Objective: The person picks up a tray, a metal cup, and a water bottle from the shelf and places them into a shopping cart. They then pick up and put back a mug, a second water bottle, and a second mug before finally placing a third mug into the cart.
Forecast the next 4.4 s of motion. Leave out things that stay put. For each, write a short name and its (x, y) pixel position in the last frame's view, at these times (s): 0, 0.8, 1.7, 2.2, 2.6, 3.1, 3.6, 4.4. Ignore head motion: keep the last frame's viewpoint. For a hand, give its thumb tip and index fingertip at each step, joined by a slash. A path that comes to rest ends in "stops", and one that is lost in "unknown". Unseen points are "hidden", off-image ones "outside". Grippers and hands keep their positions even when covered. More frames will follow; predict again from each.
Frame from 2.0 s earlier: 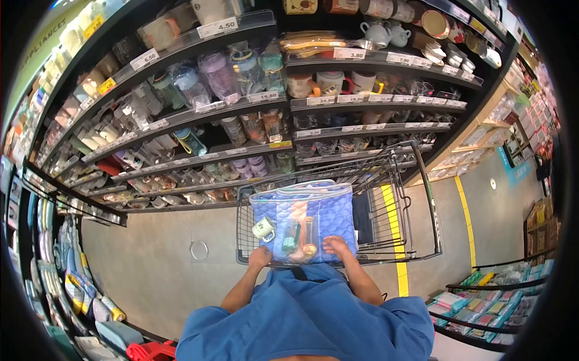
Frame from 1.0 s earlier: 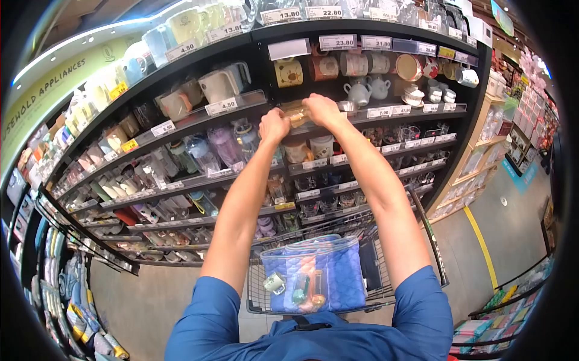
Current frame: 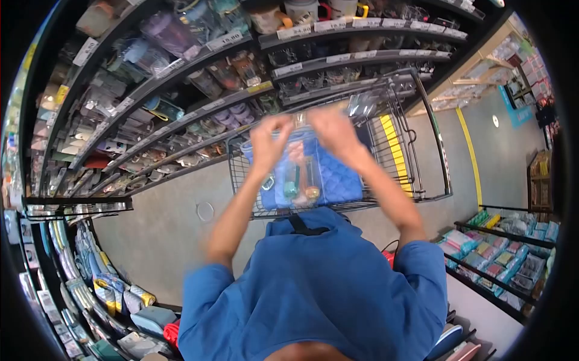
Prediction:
plastic-wrapped wooden utensil: (312, 113) (326, 171) stops
small shiny metal cup: hidden hidden outside outside (331, 143) (336, 176) (332, 173) (332, 173)
left hand: (289, 125)/(288, 120) (308, 193)/(306, 187) outside outside (320, 147)/(319, 144) (327, 193)/(326, 192) (285, 207)/(281, 202) (281, 203)/(277, 202)
right hand: (318, 125)/(311, 118) (326, 182)/(327, 180) outside outside (339, 149)/(339, 148) (338, 184)/(339, 184) (329, 193)/(331, 194) (329, 194)/(331, 194)

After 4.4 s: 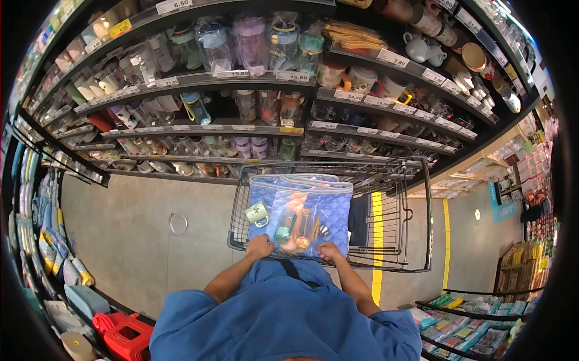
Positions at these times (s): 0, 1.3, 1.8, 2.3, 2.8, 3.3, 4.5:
left hand: (272, 243)/(268, 241) (267, 242)/(265, 242) (304, 236)/(303, 236) (327, 242)/(323, 233) (331, 238)/(327, 234) (326, 231)/(321, 230) (325, 244)/(318, 237)
right hand: (316, 249)/(317, 249) (314, 247)/(315, 248) (335, 235)/(334, 234) (322, 227)/(322, 229) (322, 234)/(319, 235) (327, 231)/(326, 229) (321, 235)/(320, 229)

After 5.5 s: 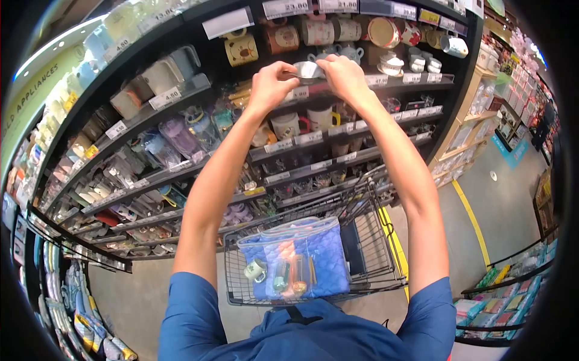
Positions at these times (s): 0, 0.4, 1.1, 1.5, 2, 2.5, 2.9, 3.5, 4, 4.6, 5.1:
plastic-wrapped wooden utensil: (312, 271) (312, 271) (312, 271) (312, 271) (313, 270) (315, 263) (281, 169) (248, 95) (255, 95) (253, 91) (253, 91)
left hand: (296, 81)/(293, 71) (301, 82)/(299, 73) (278, 156)/(276, 145) (290, 297)/(289, 292) (321, 285)/(315, 280) (320, 283)/(321, 277) (317, 199)/(315, 180) (278, 267)/(274, 257) (270, 294)/(266, 286) stops
right hand: (326, 73)/(326, 67) (329, 76)/(325, 74) (349, 116)/(348, 107) (323, 273)/(324, 271) (313, 268)/(319, 266) (314, 260)/(314, 260) (293, 175)/(291, 169) (258, 92)/(254, 92) (267, 101)/(272, 91) (253, 97)/(267, 83) (300, 83)/(308, 70)

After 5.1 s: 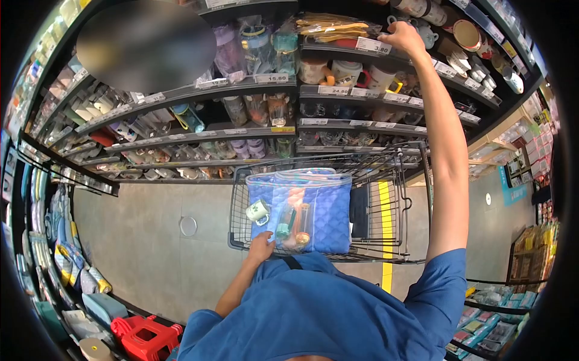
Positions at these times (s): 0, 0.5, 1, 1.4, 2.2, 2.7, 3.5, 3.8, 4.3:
clear bottle with orange lid: (304, 226) (304, 226) (304, 226) (304, 226) (308, 219) (312, 216) (241, 161) (207, 123) (212, 113)
left hand: (275, 243)/(272, 233) (272, 242)/(269, 234) (273, 243)/(269, 235) (279, 244)/(276, 237) (306, 248)/(308, 237) (311, 246)/(309, 228) (235, 169)/(226, 151) (206, 127)/(196, 112) (215, 117)/(207, 111)
right hand: (382, 38)/(392, 30) (389, 33)/(392, 30) (343, 157)/(339, 148) (323, 242)/(324, 233) (299, 233)/(302, 232) (310, 226)/(315, 230) (243, 181)/(245, 151) (206, 132)/(209, 114) (210, 117)/(221, 114)

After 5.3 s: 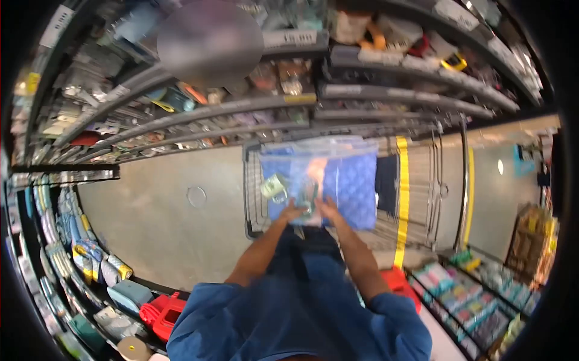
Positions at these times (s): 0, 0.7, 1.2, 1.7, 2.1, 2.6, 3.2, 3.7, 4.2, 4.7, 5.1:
clear bottle with green lid: (308, 200) (287, 191) (84, 104) (86, 69) (99, 66) (98, 71) stops
pale green printed mug: (273, 188) (273, 188) (273, 188) (273, 188) (273, 188) (273, 188) (275, 186) (281, 186) (266, 174) hidden hidden
left hand: (308, 209)/(292, 197) (289, 202)/(280, 186) (91, 119)/(70, 104) (88, 90)/(74, 72) (96, 71)/(89, 68) (90, 127)/(77, 120) (281, 212)/(274, 197) (285, 190)/(276, 174) (269, 195)/(247, 172) unknown
right hand: (315, 199)/(327, 195) (301, 221)/(297, 172) (91, 128)/(90, 79) (94, 82)/(101, 57) (103, 85)/(117, 52) (205, 177)/(202, 160) (305, 209)/(307, 206) (284, 196)/(284, 197) (281, 193)/(285, 188) unknown

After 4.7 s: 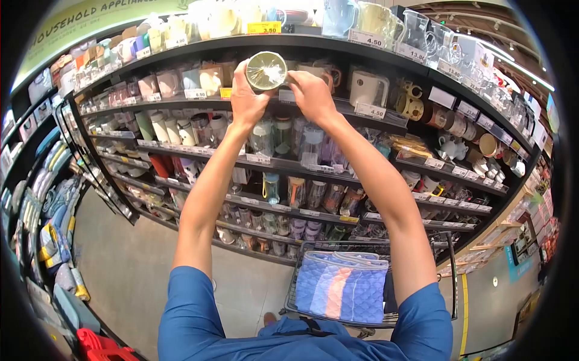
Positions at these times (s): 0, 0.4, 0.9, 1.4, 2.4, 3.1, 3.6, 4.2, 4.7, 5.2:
white mug with square handle: (366, 90) (366, 90) (366, 90) hidden hidden hidden hidden (326, 282) (317, 276) (317, 276)
left hand: (277, 85)/(251, 61) (277, 79)/(257, 57) (259, 109)/(242, 93) (299, 304)/(292, 290) (308, 255)/(305, 242) unknown
right hand: (293, 85)/(291, 72) (290, 76)/(293, 69) (310, 113)/(314, 99) (340, 310)/(345, 313) (373, 264)/(371, 268) unknown

